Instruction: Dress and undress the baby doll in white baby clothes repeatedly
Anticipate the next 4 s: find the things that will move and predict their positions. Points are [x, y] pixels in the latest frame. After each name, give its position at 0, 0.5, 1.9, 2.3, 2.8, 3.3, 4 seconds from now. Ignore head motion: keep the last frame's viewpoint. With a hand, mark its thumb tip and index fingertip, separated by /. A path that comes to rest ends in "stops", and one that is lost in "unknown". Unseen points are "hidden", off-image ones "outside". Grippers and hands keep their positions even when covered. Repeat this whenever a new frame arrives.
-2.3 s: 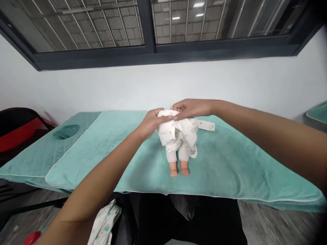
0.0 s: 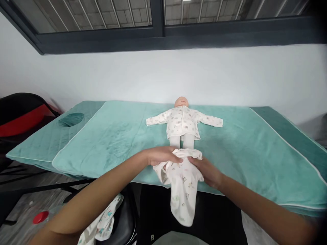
white printed baby pants: [181, 180] [192, 198] [182, 155] [181, 150] [175, 147] [179, 144] [178, 147]
left hand: [185, 163]/[186, 161] [196, 180]/[196, 177] [188, 132]/[186, 132] [175, 123]/[174, 125] [170, 129]/[169, 123] [175, 132]/[177, 124] [173, 125]/[170, 128]
right hand: [188, 157]/[182, 155] [197, 178]/[194, 176] unknown

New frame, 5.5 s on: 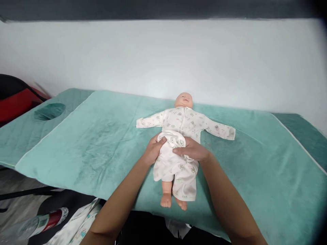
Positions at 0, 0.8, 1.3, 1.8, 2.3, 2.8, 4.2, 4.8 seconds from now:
white printed baby pants: [175, 167] [174, 195] [174, 189] [173, 184] [173, 184] [173, 184] [173, 184] [174, 178]
white printed baby shirt: [183, 123] [183, 123] [183, 123] [181, 128] [177, 128] [181, 130] [183, 130] [184, 123]
left hand: [168, 137]/[168, 137] [154, 203]/[155, 191] [153, 165]/[158, 166] [176, 155]/[175, 142] [147, 131]/[146, 133] [146, 145]/[144, 144] [160, 157]/[160, 156] [162, 143]/[161, 143]
right hand: [172, 154]/[168, 150] [171, 182]/[171, 177] [172, 175]/[169, 165] [188, 144]/[188, 139] [191, 135]/[194, 141] [225, 139]/[226, 144] [228, 130]/[228, 130] [187, 160]/[191, 157]

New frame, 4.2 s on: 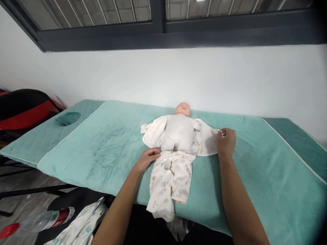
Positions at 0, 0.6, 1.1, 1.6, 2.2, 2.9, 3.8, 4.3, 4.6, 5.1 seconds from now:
white printed baby pants: [170, 178] [171, 173] [174, 166] [172, 152] [173, 158] [175, 158] [175, 158] [177, 156] [178, 156] [181, 154]
white printed baby shirt: [181, 135] [182, 127] stops
baby doll: [177, 143] [177, 143] [177, 143] [177, 143] [177, 143] [177, 143] [177, 143] [177, 143] [177, 143] [180, 129]
left hand: [160, 155]/[160, 155] [162, 143]/[161, 143] [168, 134]/[168, 134] [168, 122]/[167, 122] [165, 135]/[167, 132] [169, 130]/[164, 130] [169, 127]/[166, 127] [168, 121]/[167, 123] [166, 131]/[169, 131] [169, 129]/[170, 127]
right hand: [218, 132]/[219, 132] [182, 156]/[186, 155] [190, 130]/[191, 133] [188, 122]/[189, 126] [191, 136]/[190, 137] [193, 129]/[200, 133] [192, 127]/[192, 128] [191, 122]/[192, 123] [193, 130]/[191, 131] [190, 127]/[188, 124]

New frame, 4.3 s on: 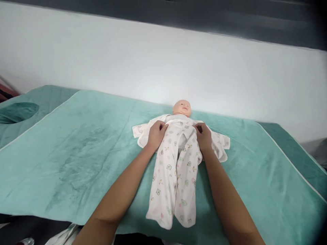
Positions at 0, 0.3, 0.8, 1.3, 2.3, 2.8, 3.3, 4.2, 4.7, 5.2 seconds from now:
white printed baby pants: [176, 167] [177, 166] [180, 165] [175, 164] [177, 162] [178, 162] [175, 158] [177, 168] [175, 164] [176, 163]
left hand: [167, 125]/[165, 127] [164, 136]/[167, 136] [169, 136]/[169, 132] [167, 129]/[165, 128] [165, 123]/[164, 123] [161, 121]/[164, 118] [158, 135]/[163, 133] [153, 149]/[156, 152] [155, 148]/[159, 145] [161, 127]/[166, 122]
right hand: [194, 126]/[195, 128] [195, 136]/[192, 137] [193, 133]/[190, 129] [192, 130]/[193, 131] [192, 126]/[191, 125] [190, 120]/[190, 119] [195, 143]/[194, 147] outside [206, 196]/[210, 209] [192, 124]/[190, 122]

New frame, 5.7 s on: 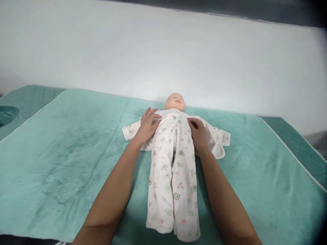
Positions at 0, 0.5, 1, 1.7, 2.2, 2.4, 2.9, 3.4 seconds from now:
left hand: [160, 121]/[161, 120] [156, 120]/[158, 117] [158, 138]/[160, 132] [163, 136]/[163, 130] [164, 135]/[162, 130] [162, 133]/[158, 132] [162, 134]/[159, 130] [162, 138]/[162, 136]
right hand: [189, 122]/[188, 121] [190, 122]/[190, 122] [190, 135]/[187, 130] [187, 131]/[189, 132] [186, 130]/[188, 130] [184, 132]/[181, 130] [185, 131]/[182, 131] [178, 144]/[177, 130]

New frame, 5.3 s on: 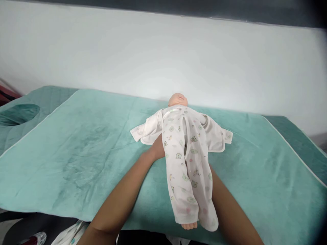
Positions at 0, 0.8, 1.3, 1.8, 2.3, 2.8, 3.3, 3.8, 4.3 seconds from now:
white printed baby pants: [186, 160] [185, 164] [181, 173] [181, 178] [187, 186] [187, 183] [185, 175] [183, 174] [182, 173]
baby doll: [183, 131] [181, 135] [180, 144] [179, 144] [179, 144] [179, 144] [182, 144] [181, 144] [181, 147]
left hand: [177, 146]/[177, 135] [164, 151]/[166, 155] [154, 164]/[157, 169] [171, 235]/[173, 217] outside [168, 231]/[173, 225] [164, 165]/[168, 167] [163, 167]/[166, 172] [155, 162]/[160, 162]

